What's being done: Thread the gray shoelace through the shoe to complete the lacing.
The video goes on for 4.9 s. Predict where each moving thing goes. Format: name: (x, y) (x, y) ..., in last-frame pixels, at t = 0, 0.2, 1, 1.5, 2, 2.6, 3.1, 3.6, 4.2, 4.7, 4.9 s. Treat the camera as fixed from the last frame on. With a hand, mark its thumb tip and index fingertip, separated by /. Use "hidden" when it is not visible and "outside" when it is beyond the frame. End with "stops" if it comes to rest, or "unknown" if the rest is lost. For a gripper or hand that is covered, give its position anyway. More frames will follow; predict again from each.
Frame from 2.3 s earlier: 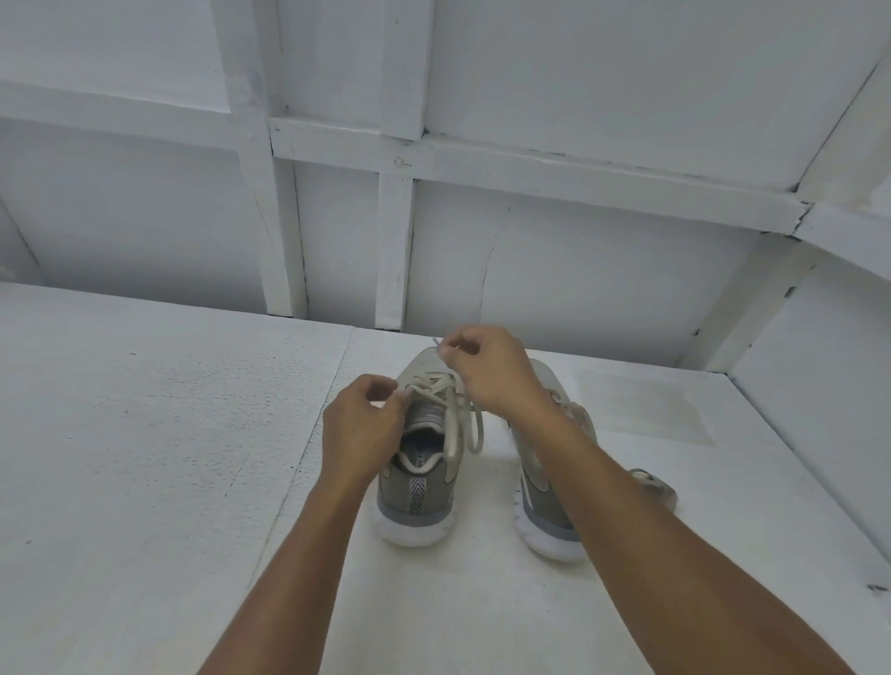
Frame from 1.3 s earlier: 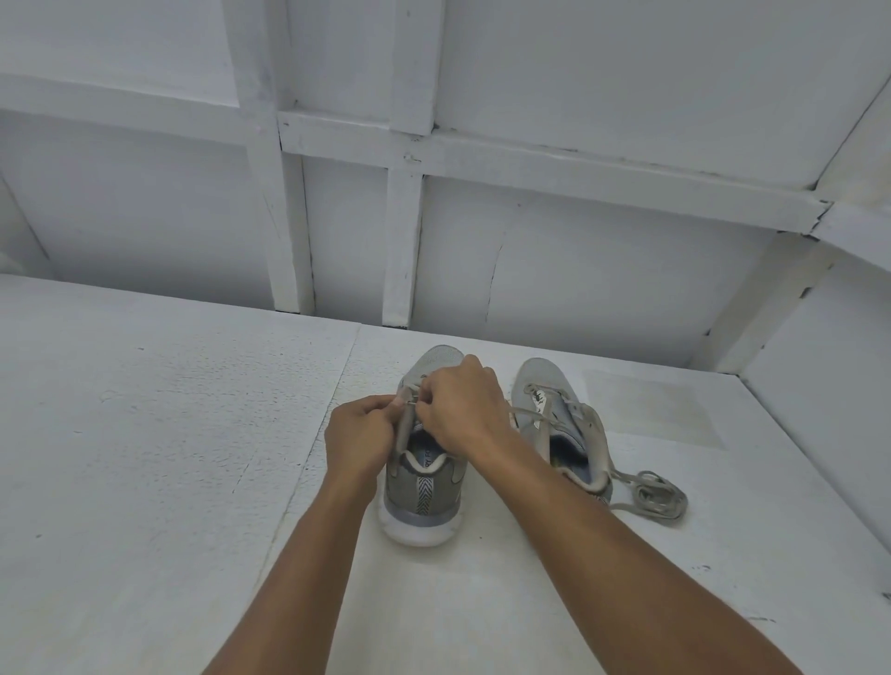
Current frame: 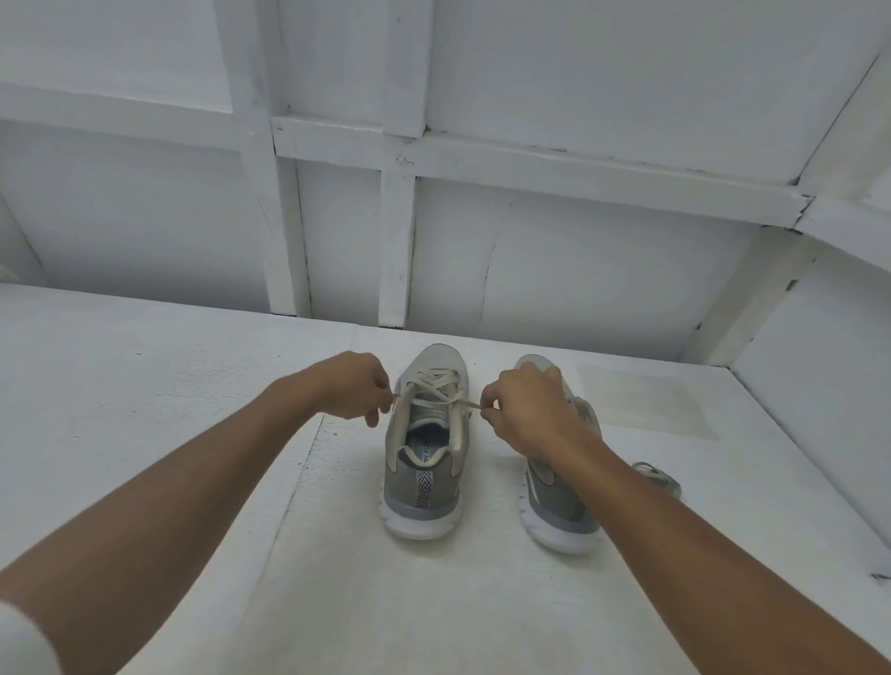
left hand: (388, 395)/(383, 414) (376, 365)/(365, 385) (431, 352)/(440, 328) (432, 363)/(420, 375) (433, 365)/(433, 370) (414, 369)/(406, 376) (388, 352)/(379, 355) (431, 375)/(420, 392) (403, 375)/(396, 388) (409, 359)/(410, 372) (427, 355)/(428, 366)
right hand: (484, 398)/(482, 411) (501, 387)/(496, 397) (435, 354)/(426, 373) (443, 360)/(435, 363) (421, 384)/(431, 385) (485, 362)/(501, 394) (497, 393)/(501, 367) (451, 385)/(452, 392) (459, 381)/(459, 391) (421, 361)/(431, 375) (422, 368)/(423, 377)

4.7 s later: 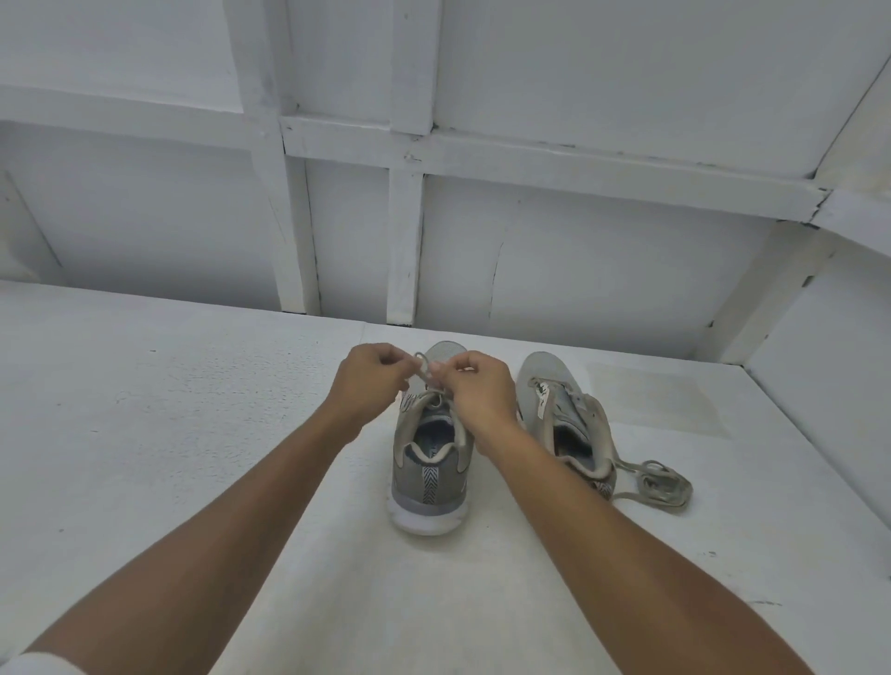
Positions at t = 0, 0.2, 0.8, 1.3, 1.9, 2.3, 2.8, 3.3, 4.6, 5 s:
gray shoelace: (429, 379) (435, 378) (443, 382) (441, 385) (448, 384) (441, 385) (445, 381) (441, 387) (460, 381) (460, 381)
gray shoelace: (657, 484) (657, 484) (657, 484) (657, 484) (657, 484) (657, 484) (657, 484) (657, 484) (635, 462) (626, 463)
gray sneaker with white sole: (568, 437) (568, 437) (568, 437) (568, 437) (568, 437) (568, 437) (568, 437) (568, 437) (624, 445) (625, 450)
left hand: (417, 356)/(418, 368) (435, 352)/(436, 362) (441, 372)/(440, 370) (440, 378)/(437, 380) (443, 375)/(439, 376) (441, 377)/(433, 370) (442, 379)/(428, 372) (420, 382)/(409, 365) (564, 400)/(545, 380) (550, 406)/(549, 420)
right hand: (429, 358)/(439, 372) (430, 365)/(431, 374) (442, 365)/(434, 379) (446, 371)/(439, 371) (446, 380)/(450, 385) (444, 384)/(445, 379) (444, 388)/(441, 396) (454, 404)/(459, 418) (630, 461)/(615, 462) (620, 488)/(613, 497)

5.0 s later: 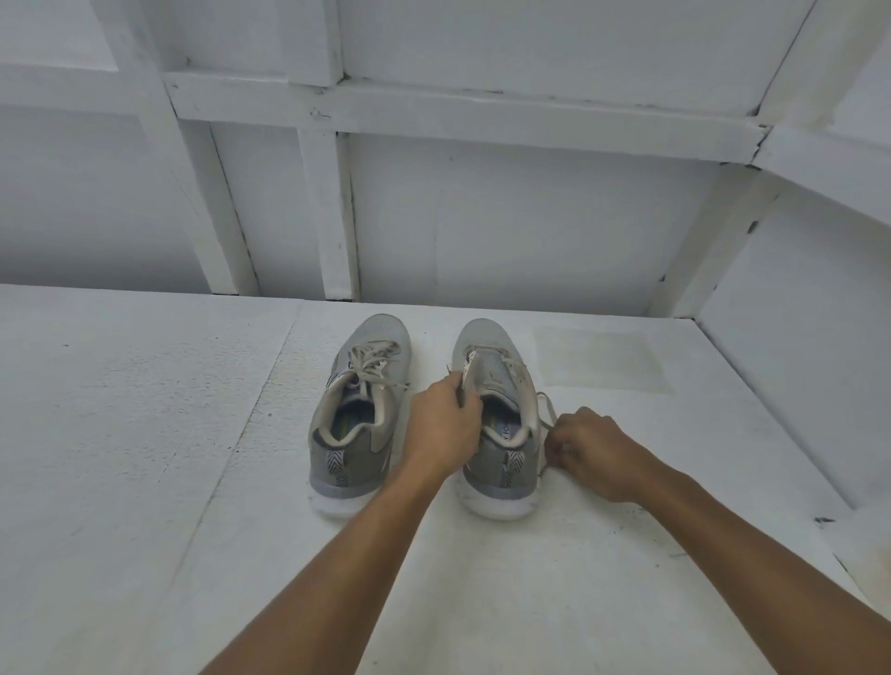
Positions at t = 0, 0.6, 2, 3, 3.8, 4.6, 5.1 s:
gray shoelace: (548, 429) (549, 414) (551, 403) (541, 389) (531, 380) (529, 394) (538, 388)
left hand: (473, 375)/(477, 390) (473, 375)/(476, 393) (489, 350)/(479, 345) (480, 311)/(464, 319) (483, 345)/(464, 350) (466, 345)/(463, 350) (457, 347)/(461, 352)
right hand: (554, 452)/(547, 462) (540, 429)/(538, 432) (514, 348)/(511, 355) (506, 338)/(498, 338) (490, 337)/(486, 342) (476, 354)/(474, 357) (482, 360)/(489, 355)

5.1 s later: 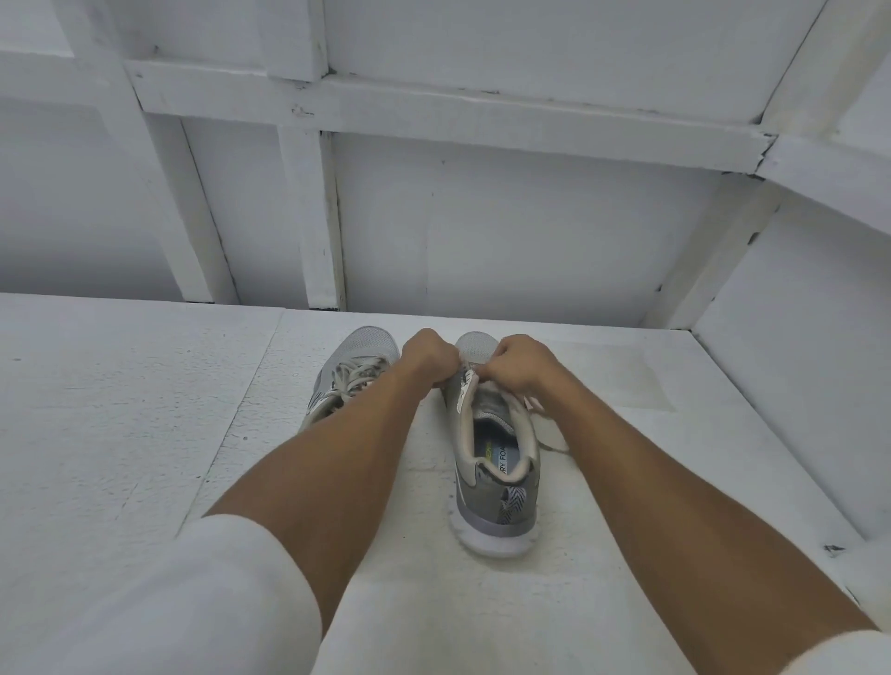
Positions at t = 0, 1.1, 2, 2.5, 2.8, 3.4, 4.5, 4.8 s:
gray shoelace: (537, 411) (447, 336) (457, 355) (503, 367) (552, 386) (438, 359) (499, 375) (500, 375)
left hand: (449, 362)/(453, 367) (338, 208)/(334, 196) (433, 293)/(441, 278) (490, 355)/(450, 375) (482, 364)/(455, 378) (480, 260)/(492, 259) (503, 379)/(482, 366) (500, 378)/(482, 367)
right hand: (477, 378)/(484, 373) (522, 388)/(519, 388) (505, 384)/(507, 385) (507, 373)/(500, 356) (577, 398)/(580, 402) (492, 370)/(512, 386) (526, 399)/(512, 394) (526, 399)/(514, 394)

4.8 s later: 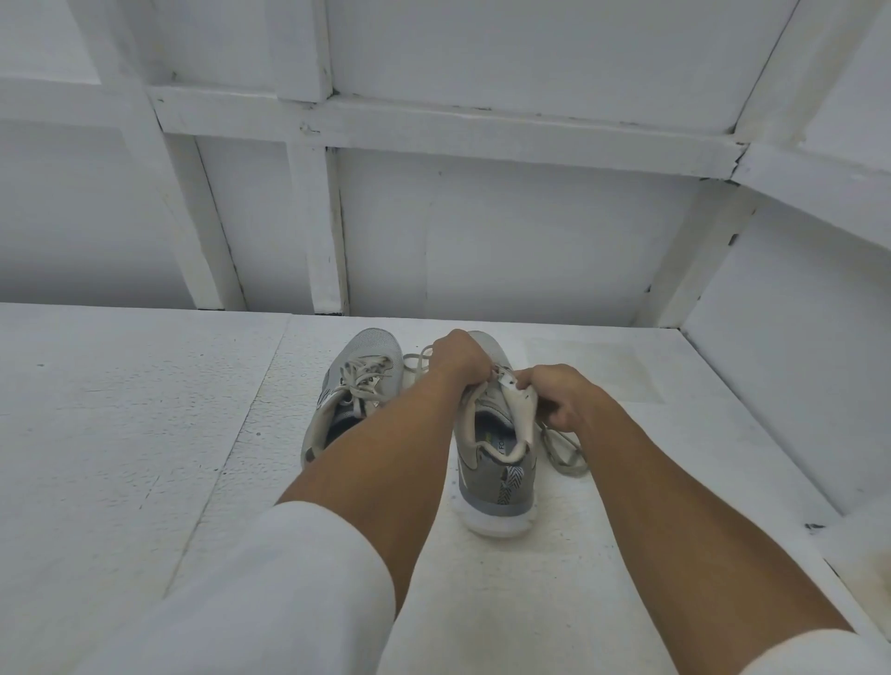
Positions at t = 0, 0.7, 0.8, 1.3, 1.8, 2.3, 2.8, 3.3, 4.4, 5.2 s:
gray shoelace: (497, 372) (505, 371) (505, 365) (521, 344) (511, 374) (546, 316) (562, 349) (555, 384) (583, 373) (537, 379)
left hand: (497, 374)/(480, 364) (495, 370)/(495, 363) (494, 366)/(495, 362) (493, 370)/(463, 374) (460, 369)/(459, 370) (456, 370)/(454, 372) (509, 354)/(518, 351) (506, 349)/(505, 361) (566, 440)/(566, 442) (477, 354)/(462, 363)
right hand: (522, 393)/(511, 389) (513, 378)/(511, 381) (508, 370)/(504, 375) (567, 291)/(560, 294) (509, 367)/(509, 369) (638, 217)/(649, 218) (581, 252)/(593, 270) (548, 352)/(560, 372) (584, 253)/(577, 259) (495, 310)/(497, 323)

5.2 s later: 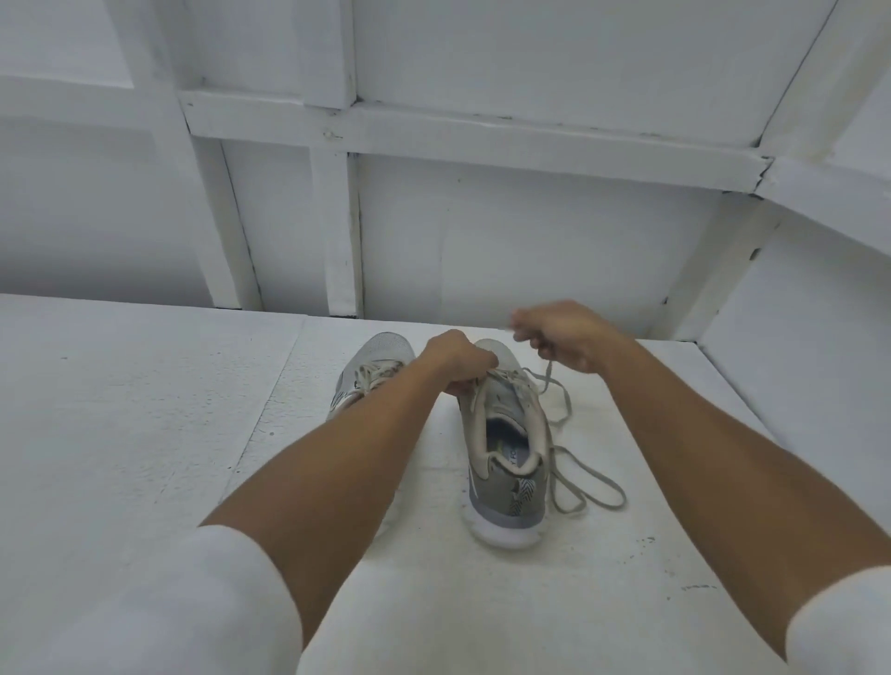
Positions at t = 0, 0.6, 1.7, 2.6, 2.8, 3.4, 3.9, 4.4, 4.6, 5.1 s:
gray shoelace: (551, 390) (551, 424) (483, 370) (468, 360) (454, 332) (450, 310) (456, 355) (489, 376) (512, 382) (515, 386)
left hand: (491, 362)/(476, 370) (462, 371)/(469, 377) (451, 346)/(461, 347) (442, 328)/(429, 327) (402, 248)/(387, 246) (417, 239)/(402, 256) (441, 304)/(427, 322) (508, 348)/(514, 352) (505, 367)/(502, 366) (501, 378)/(500, 373)
right hand: (511, 318)/(512, 332) (495, 375)/(491, 377) (495, 364)/(506, 352) (525, 397)/(529, 405) (528, 395)/(531, 404) (526, 395)/(529, 401) (515, 382)/(527, 389) (530, 392)/(528, 393) stops

